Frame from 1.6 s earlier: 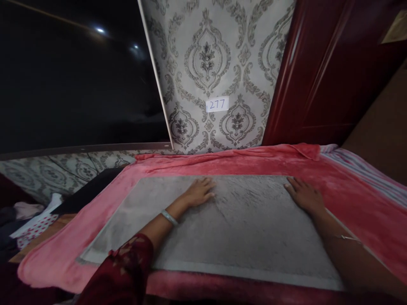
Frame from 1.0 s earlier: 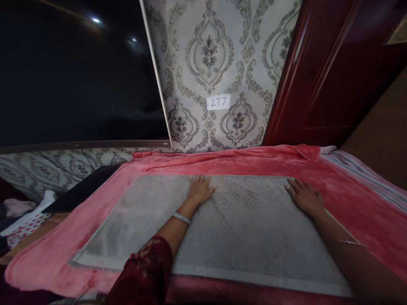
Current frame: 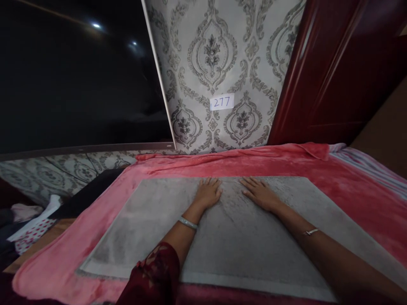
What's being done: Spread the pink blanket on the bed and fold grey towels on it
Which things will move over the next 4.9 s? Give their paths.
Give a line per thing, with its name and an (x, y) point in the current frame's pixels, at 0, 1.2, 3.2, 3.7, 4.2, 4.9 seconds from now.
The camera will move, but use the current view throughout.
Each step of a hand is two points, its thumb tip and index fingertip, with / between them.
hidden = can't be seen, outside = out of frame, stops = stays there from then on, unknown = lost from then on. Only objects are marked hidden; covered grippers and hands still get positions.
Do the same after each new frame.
grey towel: (229, 226) (229, 226) hidden (265, 226) stops
left hand: (221, 190)/(221, 181) (141, 193)/(139, 188) unknown
right hand: (242, 191)/(239, 181) (312, 189)/(312, 183) (314, 190)/(315, 185) stops

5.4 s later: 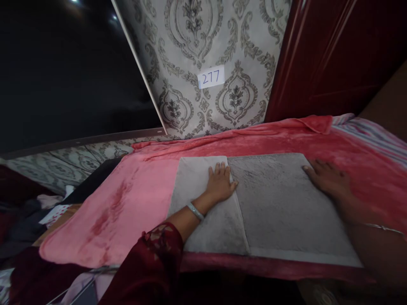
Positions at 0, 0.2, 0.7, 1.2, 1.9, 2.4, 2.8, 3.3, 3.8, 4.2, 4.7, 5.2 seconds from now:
grey towel: (251, 202) (251, 202) (247, 203) (244, 209) (214, 205) (212, 204) (213, 203) (211, 203) stops
left hand: (237, 181)/(229, 167) (237, 182)/(230, 168) (235, 180)/(231, 167) (236, 181)/(232, 168) (201, 178)/(203, 172) (191, 178)/(195, 171) (189, 180)/(187, 164) (186, 181)/(183, 164) (186, 178)/(187, 166) (204, 175)/(200, 164) stops
right hand: (304, 164)/(307, 161) (305, 164)/(308, 161) (322, 179)/(319, 177) (310, 172)/(295, 162) (207, 186)/(203, 179) (254, 178)/(250, 172) (249, 178)/(247, 174) (239, 172)/(240, 166) (234, 173)/(235, 159) (210, 177)/(210, 166) (211, 177)/(210, 167) (212, 209)/(205, 194)

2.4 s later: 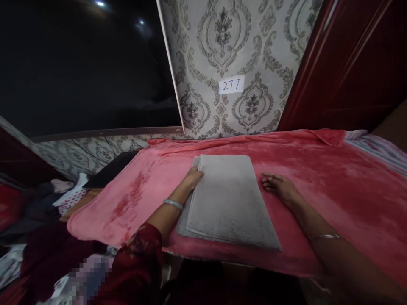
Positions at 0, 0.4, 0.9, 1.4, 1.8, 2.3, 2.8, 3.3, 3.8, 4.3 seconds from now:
left hand: (206, 174)/(209, 168) (203, 176)/(201, 161) (201, 176)/(198, 161) (201, 173)/(202, 163) (217, 173)/(213, 163) (217, 173)/(213, 163) (216, 173)/(213, 163) (223, 195)/(225, 179) (223, 199)/(222, 181) (212, 230)/(219, 211)
right hand: (266, 179)/(262, 174) (261, 179)/(258, 175) (251, 173)/(251, 168) (246, 173)/(248, 161) (223, 175)/(223, 165) (224, 175)/(222, 166) (225, 203)/(217, 190) (223, 178)/(218, 169) (226, 167)/(223, 159) (211, 189)/(204, 179)

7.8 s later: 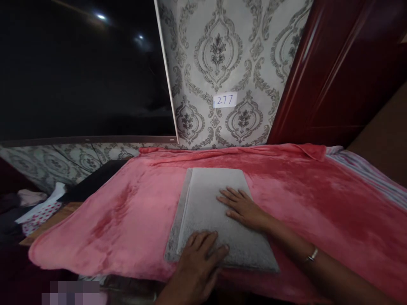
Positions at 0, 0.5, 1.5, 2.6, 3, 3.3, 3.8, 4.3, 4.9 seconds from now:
left hand: (213, 263)/(229, 249) (209, 265)/(228, 250) (191, 260)/(201, 245) stops
right hand: (224, 215)/(216, 200) (224, 183)/(221, 175) (190, 223)/(180, 212) (196, 183)/(193, 173) (221, 204)/(214, 190) (221, 183)/(217, 174) (228, 172)/(226, 168) (239, 270)/(221, 236) (239, 207)/(231, 193)

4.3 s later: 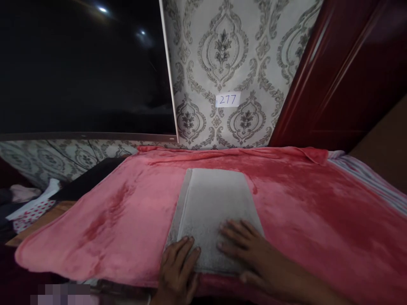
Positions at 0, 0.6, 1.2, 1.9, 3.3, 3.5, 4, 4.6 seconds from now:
left hand: (190, 266)/(199, 252) (190, 266)/(199, 252) (191, 268)/(199, 253) (191, 270)/(199, 253) (207, 258)/(213, 224) (206, 254)/(212, 222) (205, 253)/(211, 221) (193, 262)/(204, 233)
right hand: (239, 280)/(220, 242) (239, 211)/(231, 196) (235, 183)/(234, 175) (197, 201)/(191, 189) (201, 278)/(184, 243) (200, 277)/(185, 243) (225, 280)/(211, 240) (249, 283)/(237, 241)

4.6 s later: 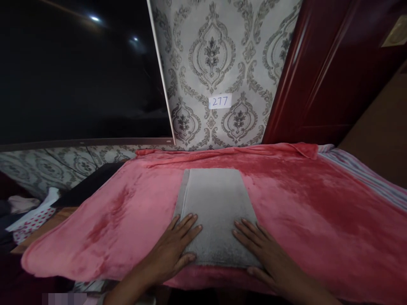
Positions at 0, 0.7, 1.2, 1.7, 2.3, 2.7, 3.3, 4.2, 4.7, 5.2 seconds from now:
left hand: (193, 256)/(202, 228) (181, 262)/(192, 237) (206, 227)/(211, 201) (216, 193)/(212, 178) (206, 183)/(199, 175) (217, 181)/(212, 171) (213, 179)/(204, 170) (212, 181)/(204, 172) (212, 216)/(213, 198) (205, 226)/(211, 207)
right hand: (246, 272)/(234, 234) (253, 273)/(240, 238) (214, 249)/(202, 223) (214, 242)/(202, 225) (214, 241)/(203, 224) (210, 245)/(199, 224) (217, 201)/(212, 190) (221, 179)/(222, 171) (217, 217)/(211, 198) (218, 220)/(212, 203)

